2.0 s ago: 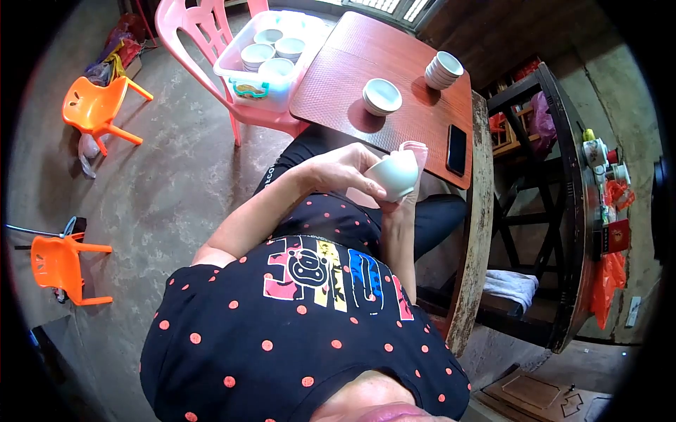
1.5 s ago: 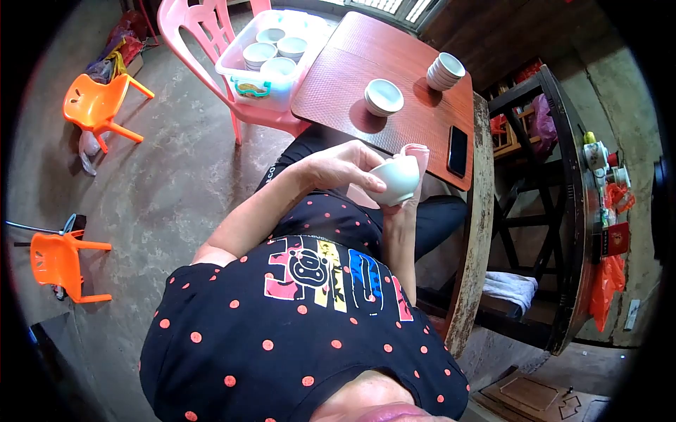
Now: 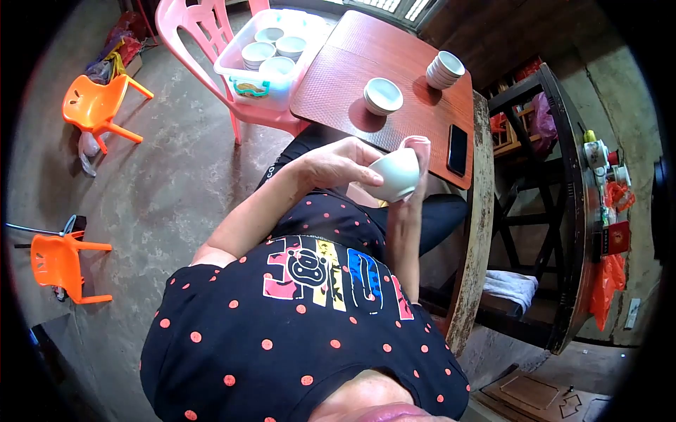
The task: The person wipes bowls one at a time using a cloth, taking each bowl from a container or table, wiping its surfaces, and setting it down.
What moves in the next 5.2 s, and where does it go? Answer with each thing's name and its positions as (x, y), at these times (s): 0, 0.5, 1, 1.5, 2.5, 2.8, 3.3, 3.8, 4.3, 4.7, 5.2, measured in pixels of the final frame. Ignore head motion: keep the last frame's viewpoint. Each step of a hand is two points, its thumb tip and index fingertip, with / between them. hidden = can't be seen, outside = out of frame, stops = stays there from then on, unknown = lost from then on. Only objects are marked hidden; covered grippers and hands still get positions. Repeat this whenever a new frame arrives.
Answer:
white ceramic bowl: (392, 175) (388, 180) (402, 174) (388, 183) (400, 163) (377, 166) (387, 185) (378, 178) (385, 170) (380, 146) (377, 145)
pink cloth: (417, 152) (410, 155) (433, 151) (410, 161) (410, 144) (385, 153) (393, 163) (393, 164) (403, 157) (396, 144) (402, 144)
left hand: (383, 186)/(396, 179) (383, 189)/(394, 182) (382, 201)/(396, 192) (381, 188)/(392, 184) (393, 181)/(402, 172) (380, 179)/(381, 177) (384, 198)/(390, 192) (379, 182)/(386, 179) (383, 172)/(392, 164) (357, 130)/(381, 132) (356, 128)/(376, 129)
right hand: (406, 150)/(402, 148) (410, 148)/(400, 147) (430, 145)/(420, 145) (414, 150)/(402, 151) (418, 139)/(399, 139) (383, 157)/(383, 146) (402, 153)/(386, 151) (399, 148)/(385, 145) (419, 148)/(400, 137) (371, 160)/(396, 139) (395, 160)/(403, 141)

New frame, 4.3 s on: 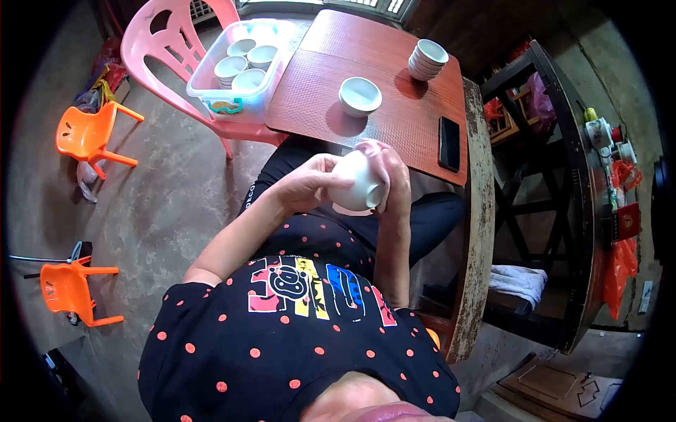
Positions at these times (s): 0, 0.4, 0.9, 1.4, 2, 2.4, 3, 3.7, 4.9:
white ceramic bowl: (356, 181) (350, 155) (347, 155) (342, 152) (368, 179) (365, 173) (365, 177) (357, 188) (370, 128)
pink cloth: (376, 165) (364, 152) (372, 151) (366, 153) (373, 157) (384, 161) (384, 163) (379, 173) (363, 187)
left hand: (352, 186)/(364, 174) (325, 140)/(351, 139) (323, 139)/(347, 136) (334, 145)/(349, 137) (363, 214)/(368, 203) (359, 200)/(366, 193) (356, 208)/(368, 191) (349, 199)/(363, 194) (369, 145)/(374, 138)
right hand: (393, 153)/(371, 143) (339, 172)/(362, 147) (365, 170)/(373, 147) (375, 166)/(365, 144) (389, 148)/(371, 143) (389, 152)/(371, 145) (392, 156)/(377, 148) (383, 158)/(365, 150) (382, 172)/(363, 160)

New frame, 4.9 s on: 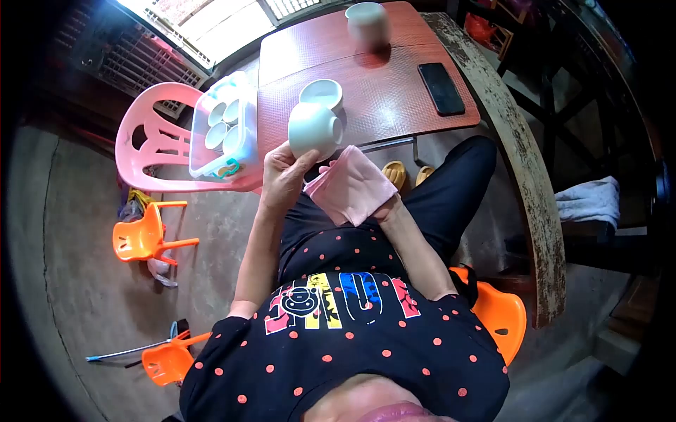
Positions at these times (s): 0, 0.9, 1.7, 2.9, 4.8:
white ceramic bowl: (315, 131) (320, 91) stops
white ceramic bowl: (232, 139) (232, 139) (232, 139) (232, 138) (280, 200)
pink cloth: (350, 186) (370, 171) (368, 172) (368, 173) (290, 166)
left hand: (316, 149)/(321, 139) (324, 107)/(324, 104) (331, 106)/(323, 111) (239, 145)/(239, 143) (285, 213)/(299, 187)
right hand: (361, 161)/(335, 161) (381, 152)/(361, 147) (377, 151)/(360, 148) (377, 150)/(354, 150) (281, 139)/(281, 143)

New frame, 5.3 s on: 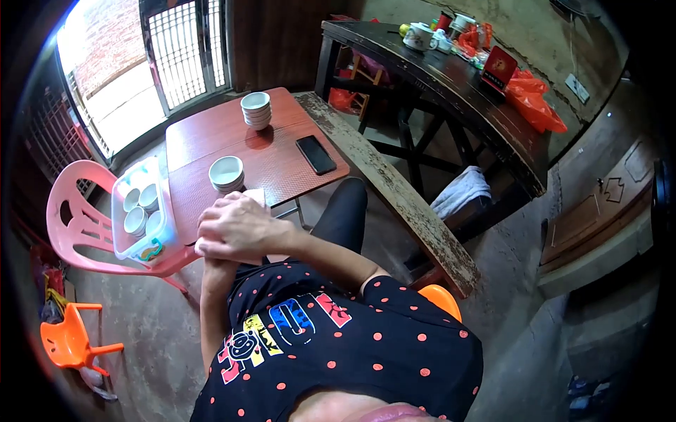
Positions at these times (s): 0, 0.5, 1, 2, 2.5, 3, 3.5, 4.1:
pink cloth: (251, 200) (214, 243) (199, 247) (230, 222) (229, 221) (230, 208) (231, 212) (225, 194)
left hand: (238, 243)/(231, 226) (237, 242)/(228, 223) (229, 248)/(223, 226) (230, 253)/(234, 232) (214, 246)/(222, 228) (233, 256)/(234, 238) (235, 251)/(234, 231) (228, 237)/(230, 226)
right hand: (208, 244)/(208, 232) (221, 245)/(214, 216) (210, 245)/(198, 230) (219, 226)/(209, 204) (217, 227)/(210, 203) (216, 219)/(208, 192) (224, 217)/(212, 193) (218, 222)/(217, 209)

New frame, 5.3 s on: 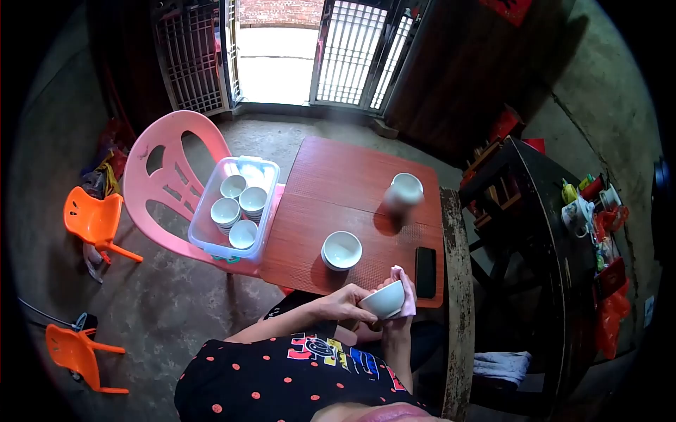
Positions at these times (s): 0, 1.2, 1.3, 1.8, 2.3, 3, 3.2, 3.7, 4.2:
white ceramic bowl: (383, 301) (361, 309) (365, 307) (365, 304) (373, 310) (377, 277) (368, 308) (366, 277) (375, 287)
pink cloth: (405, 291) (366, 313) (376, 302) (377, 296) (381, 303) (392, 293) (373, 309) (380, 292) (398, 292)
left hand: (373, 319)/(379, 314) (363, 324)/(372, 316) (363, 325)/(371, 316) (353, 294)/(370, 281) (359, 300)/(376, 288) (354, 274)/(371, 265) (355, 296)/(372, 280) (337, 271)/(356, 263) (364, 309)/(370, 296)
right hand: (395, 282)/(395, 273) (370, 300)/(367, 291) (381, 293)/(375, 283) (385, 294)/(377, 282) (391, 293)/(380, 283) (393, 293)/(397, 273) (374, 296)/(367, 284) (383, 290)/(382, 272) (379, 288)/(388, 266)

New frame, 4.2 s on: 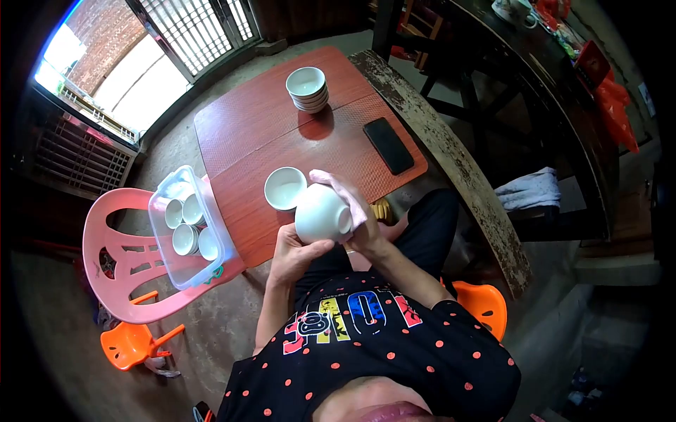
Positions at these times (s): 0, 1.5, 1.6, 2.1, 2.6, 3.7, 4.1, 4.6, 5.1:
white ceramic bowl: (322, 214) (322, 237) (311, 212) (310, 215) (324, 217) (336, 229) (324, 232) (315, 229) (333, 217)
pink cloth: (350, 203) (326, 222) (336, 204) (333, 220) (336, 190) (338, 207) (321, 225) (328, 225) (346, 192)
left hand: (328, 244)/(327, 224) (320, 249)/(328, 220) (313, 236)/(321, 212) (292, 221)/(311, 200) (330, 243)/(335, 228) (351, 253)/(351, 241) (342, 246)/(341, 216) (317, 248)/(328, 219) (341, 247)/(344, 232)
right hand: (325, 215)/(320, 183) (325, 227)/(313, 218) (326, 217)/(321, 189) (335, 215)/(323, 193) (335, 187)/(314, 188) (335, 200)/(320, 205) (322, 222)/(308, 215) (331, 232)/(316, 219) (345, 196)/(326, 184)

